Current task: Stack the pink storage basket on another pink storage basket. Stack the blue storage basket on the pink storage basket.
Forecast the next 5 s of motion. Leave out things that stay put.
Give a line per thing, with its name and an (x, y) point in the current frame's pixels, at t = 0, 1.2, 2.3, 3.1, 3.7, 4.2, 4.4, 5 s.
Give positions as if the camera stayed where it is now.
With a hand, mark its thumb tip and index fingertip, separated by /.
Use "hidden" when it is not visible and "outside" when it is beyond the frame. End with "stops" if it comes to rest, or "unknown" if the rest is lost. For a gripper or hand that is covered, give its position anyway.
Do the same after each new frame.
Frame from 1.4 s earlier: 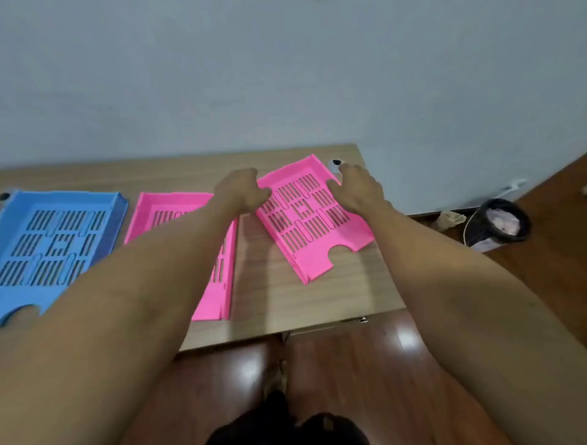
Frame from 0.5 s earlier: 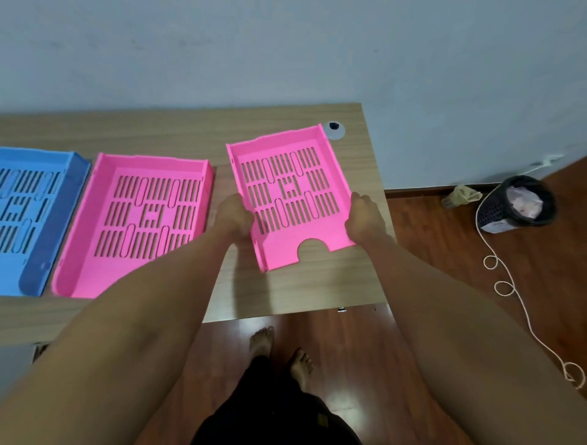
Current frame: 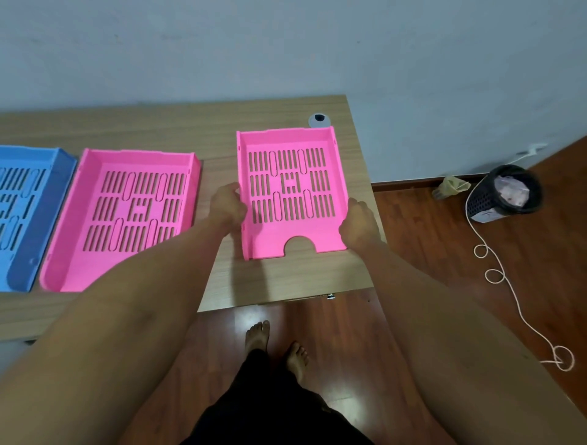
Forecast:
pink storage basket: (291, 185) (291, 234) stops
pink storage basket: (136, 212) (129, 216) (180, 161) (288, 170) (290, 172) (291, 173) (290, 172) (293, 178)
left hand: (237, 208)/(244, 196) (53, 253)/(56, 239) (85, 226)/(103, 217) (229, 221)/(238, 209) (238, 222)/(240, 221) (240, 219)/(242, 221) (242, 220)/(246, 213) (227, 207)/(217, 203)
right hand: (354, 224)/(350, 211) (158, 253)/(170, 236) (241, 223)/(239, 194) (357, 216)/(344, 197) (355, 209)/(344, 210) (353, 213)/(344, 212) (352, 213)/(342, 213) (341, 175)/(342, 167)

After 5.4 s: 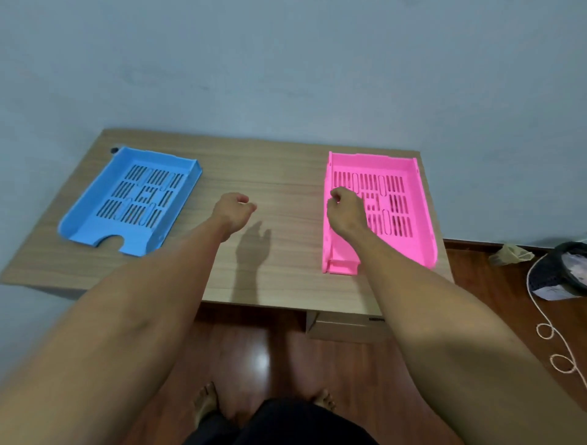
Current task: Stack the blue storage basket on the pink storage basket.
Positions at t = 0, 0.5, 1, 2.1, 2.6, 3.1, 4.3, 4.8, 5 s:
pink storage basket: (341, 266) (341, 266) (341, 266) (341, 266) (341, 266) (341, 266) (341, 266) (361, 260) (360, 260)
pink storage basket: (373, 205) (373, 205) (373, 205) (373, 205) (373, 205) (373, 205) (373, 205) (369, 245) (368, 245)
blue storage basket: (144, 196) (144, 196) (142, 197) (208, 172) (320, 167) (374, 186) stops
left hand: (254, 205)/(247, 204) (114, 209)/(114, 204) (63, 229)/(61, 225) (120, 218)/(138, 212) (257, 219)/(265, 211) (326, 224)/(330, 220) (337, 213)/(334, 218) (343, 208)/(347, 218) (342, 210)/(343, 218)
right hand: (336, 203)/(332, 200) (198, 216)/(206, 208) (142, 236)/(152, 226) (241, 221)/(236, 205) (385, 219)/(371, 205) (444, 229)/(430, 222) (444, 221)/(426, 232) (439, 212)/(415, 221) (436, 215)/(416, 220)

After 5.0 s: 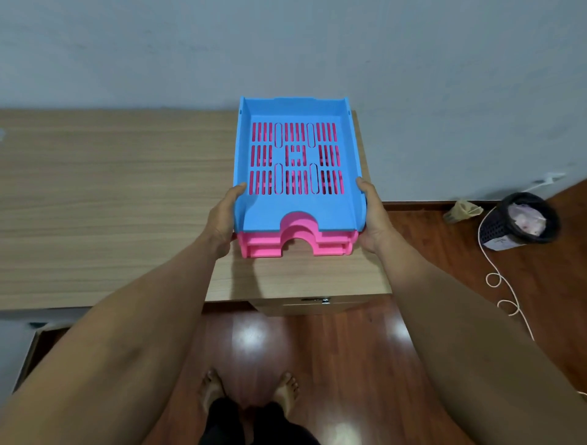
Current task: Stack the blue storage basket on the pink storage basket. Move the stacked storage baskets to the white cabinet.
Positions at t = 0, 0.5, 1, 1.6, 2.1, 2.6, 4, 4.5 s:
pink storage basket: (297, 237) (284, 222) (215, 214) outside outside hidden hidden hidden
pink storage basket: (298, 221) (285, 204) (200, 196) outside hidden hidden hidden hidden
blue storage basket: (295, 158) (282, 134) (158, 112) outside hidden hidden hidden hidden
left hand: (246, 187)/(254, 195) (221, 164)/(231, 176) (71, 166)/(106, 181) outside unknown
right hand: (353, 182)/(336, 189) (344, 161)/(334, 168) (246, 136)/(252, 148) outside unknown

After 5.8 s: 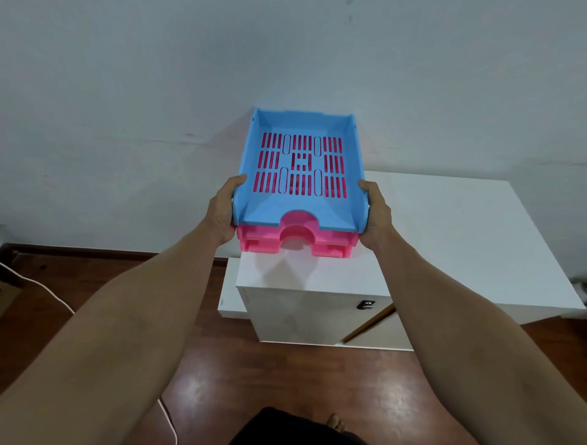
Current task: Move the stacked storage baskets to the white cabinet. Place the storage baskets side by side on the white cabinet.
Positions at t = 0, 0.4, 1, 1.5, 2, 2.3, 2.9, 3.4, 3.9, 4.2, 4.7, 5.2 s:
pink storage basket: (298, 219) (299, 219) (312, 195) (312, 195) (312, 195) (312, 195) (312, 195) (312, 195) (312, 195) (312, 195) (312, 195) (302, 186)
blue storage basket: (301, 164) (301, 164) (301, 164) (352, 147) (433, 172) (434, 205) (410, 231) (400, 213) (396, 202) (398, 203) (399, 210) (399, 210)
left hand: (247, 178)/(255, 183) (247, 177)/(257, 183) (244, 192)/(255, 182) (288, 186)/(298, 166) (387, 220)/(396, 211) (394, 254)/(405, 243) (379, 288)/(379, 260) (366, 257)/(357, 266) (370, 241)/(362, 263) (376, 242)/(367, 265) (318, 225)/(311, 223) (255, 217)/(247, 216)
right hand: (353, 185)/(348, 189) (355, 179)/(346, 188) (366, 202)/(357, 202) (430, 205)/(417, 194) (528, 233)/(507, 218) (527, 263)/(507, 250) (489, 280)/(472, 269) (466, 254)/(456, 242) (459, 241)/(448, 230) (455, 234)/(460, 227) (435, 221)/(437, 209) (354, 216)/(366, 206)

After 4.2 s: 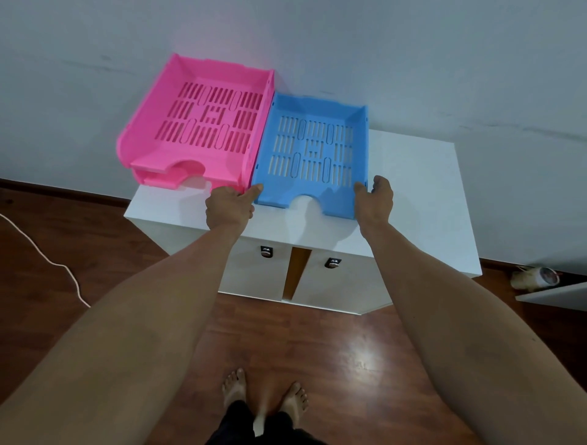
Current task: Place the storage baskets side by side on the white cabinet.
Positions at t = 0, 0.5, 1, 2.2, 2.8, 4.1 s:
pink storage basket: (210, 117) (210, 117) (197, 117) (324, 105) (437, 142) (420, 169)
left hand: (261, 183)/(251, 206) (185, 154)/(183, 152) (128, 141)/(127, 142) (236, 152)/(250, 141) (371, 187)/(373, 169) (376, 205)/(354, 177)
right hand: (360, 186)/(373, 181) (324, 164)/(333, 154) (237, 151)/(261, 145) (388, 190)/(369, 168) (509, 220)/(493, 195) (480, 229)/(464, 217)

